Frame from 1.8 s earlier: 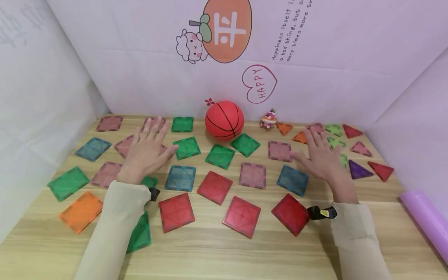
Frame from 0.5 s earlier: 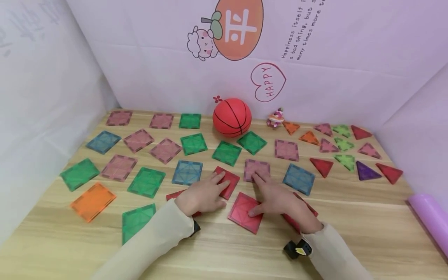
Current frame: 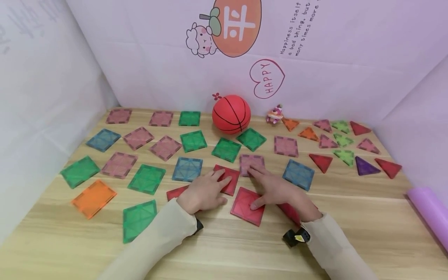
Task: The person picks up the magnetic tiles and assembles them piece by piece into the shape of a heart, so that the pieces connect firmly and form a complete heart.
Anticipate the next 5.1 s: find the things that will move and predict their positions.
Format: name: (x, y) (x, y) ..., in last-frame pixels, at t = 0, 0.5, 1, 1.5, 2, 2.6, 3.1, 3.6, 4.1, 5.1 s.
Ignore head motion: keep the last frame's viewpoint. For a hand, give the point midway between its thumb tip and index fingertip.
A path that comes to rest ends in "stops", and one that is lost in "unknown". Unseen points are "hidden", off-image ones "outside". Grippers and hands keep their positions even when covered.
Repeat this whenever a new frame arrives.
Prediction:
red square tile: (226, 180) (225, 186) (224, 192) (228, 187) (229, 190) (225, 188) stops
red square tile: (248, 206) (250, 200) (251, 198) (251, 191) stops
green square tile: (227, 150) (227, 150) (226, 150) (227, 161) (226, 164) stops
green square tile: (251, 139) (251, 139) (251, 139) (251, 139) (251, 139) (250, 139) (250, 138) (256, 144) (252, 150) (252, 149)
blue square tile: (188, 170) (188, 170) (188, 170) (188, 170) (188, 170) (188, 170) (188, 170) (188, 170) (188, 170) (200, 161)
left hand: (235, 189) (234, 196) (235, 172) (236, 180) (234, 191) (234, 192) (234, 192) (234, 192) (226, 177) (206, 155)
right hand: (252, 186) (254, 188) (253, 190) (253, 184) (254, 186) (259, 143) (259, 139) (262, 140) (257, 147) (256, 147)

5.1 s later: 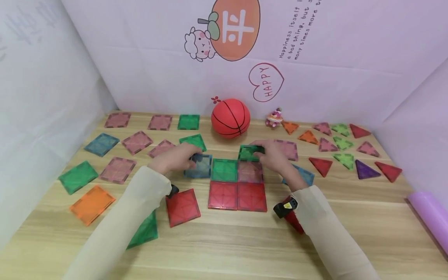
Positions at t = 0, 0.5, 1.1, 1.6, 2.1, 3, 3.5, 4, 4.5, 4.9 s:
blue square tile: (199, 166) (228, 152) stops
red square tile: (183, 208) (183, 208) (183, 208) (186, 208) (197, 192) (209, 160) stops
green square tile: (145, 230) (145, 230) (145, 230) (145, 230) (145, 230) (145, 230) (145, 230) (151, 223) (203, 188) (209, 186)
left hand: (205, 160) (231, 148) (211, 148) (201, 199) (204, 189) (216, 156) (172, 194) (164, 223) (209, 187) (212, 181)

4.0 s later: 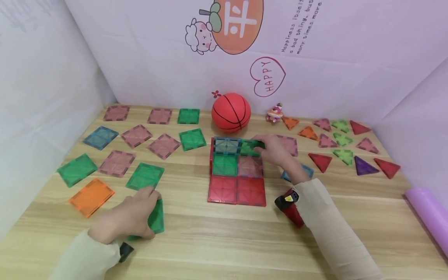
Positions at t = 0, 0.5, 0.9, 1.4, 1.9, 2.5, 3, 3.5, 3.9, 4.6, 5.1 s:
green square tile: (153, 217) (205, 183) (210, 180) stops
blue square tile: (302, 173) (302, 173) (302, 173) (302, 173) (296, 175) (292, 176) (266, 159) stops
red square tile: (294, 213) (294, 213) (294, 213) (294, 213) (294, 213) (294, 213) (294, 213) (294, 213) (294, 206) (278, 190) (271, 184)
left hand: (164, 217) (210, 182) (213, 176) (216, 172) stops
right hand: (257, 146) (257, 146) (257, 146) (266, 145) (289, 165) (285, 172) (273, 150) (283, 168) (292, 206) (281, 186) (276, 181)

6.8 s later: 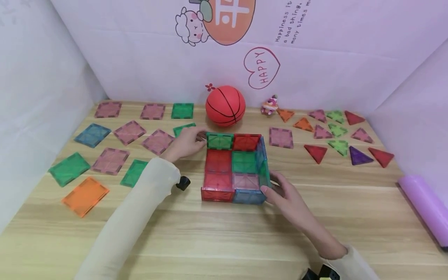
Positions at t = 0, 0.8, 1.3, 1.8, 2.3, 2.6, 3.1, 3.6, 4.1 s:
pink square tile: (158, 142) (161, 142) (179, 140) (205, 153) stops
green square tile: (134, 173) (134, 173) (134, 173) (134, 173) (134, 173) (141, 176) (167, 174) (201, 171) (201, 179)
left hand: (213, 137) (165, 153) (184, 145) (211, 151) (176, 158) (157, 176) (181, 171) (207, 170) (208, 163)

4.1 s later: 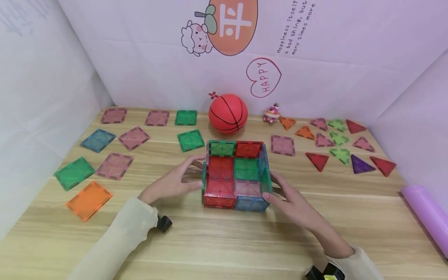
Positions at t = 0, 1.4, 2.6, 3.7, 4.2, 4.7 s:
pink square tile: (283, 145) (281, 141) (278, 147) (250, 153) stops
left hand: (211, 169) (210, 155) (211, 156) (210, 156) (201, 136) (202, 144)
right hand: (269, 181) (288, 146) (283, 146) (252, 152) (255, 153) (256, 153)

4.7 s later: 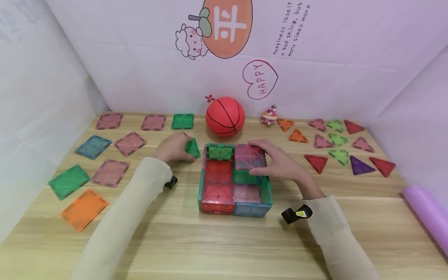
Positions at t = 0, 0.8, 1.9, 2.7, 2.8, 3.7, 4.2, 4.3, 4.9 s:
green square tile: (192, 148) (222, 157) stops
orange square tile: (85, 209) (85, 209) hidden (170, 181) (179, 180) (255, 188) (252, 186) stops
pink square tile: (111, 173) (111, 173) (111, 173) (111, 173) (111, 173) (111, 173) (111, 173) (111, 173) (124, 172)
left hand: (199, 147) (233, 159) unknown
right hand: (254, 157) (253, 156) (253, 156) (255, 149) stops

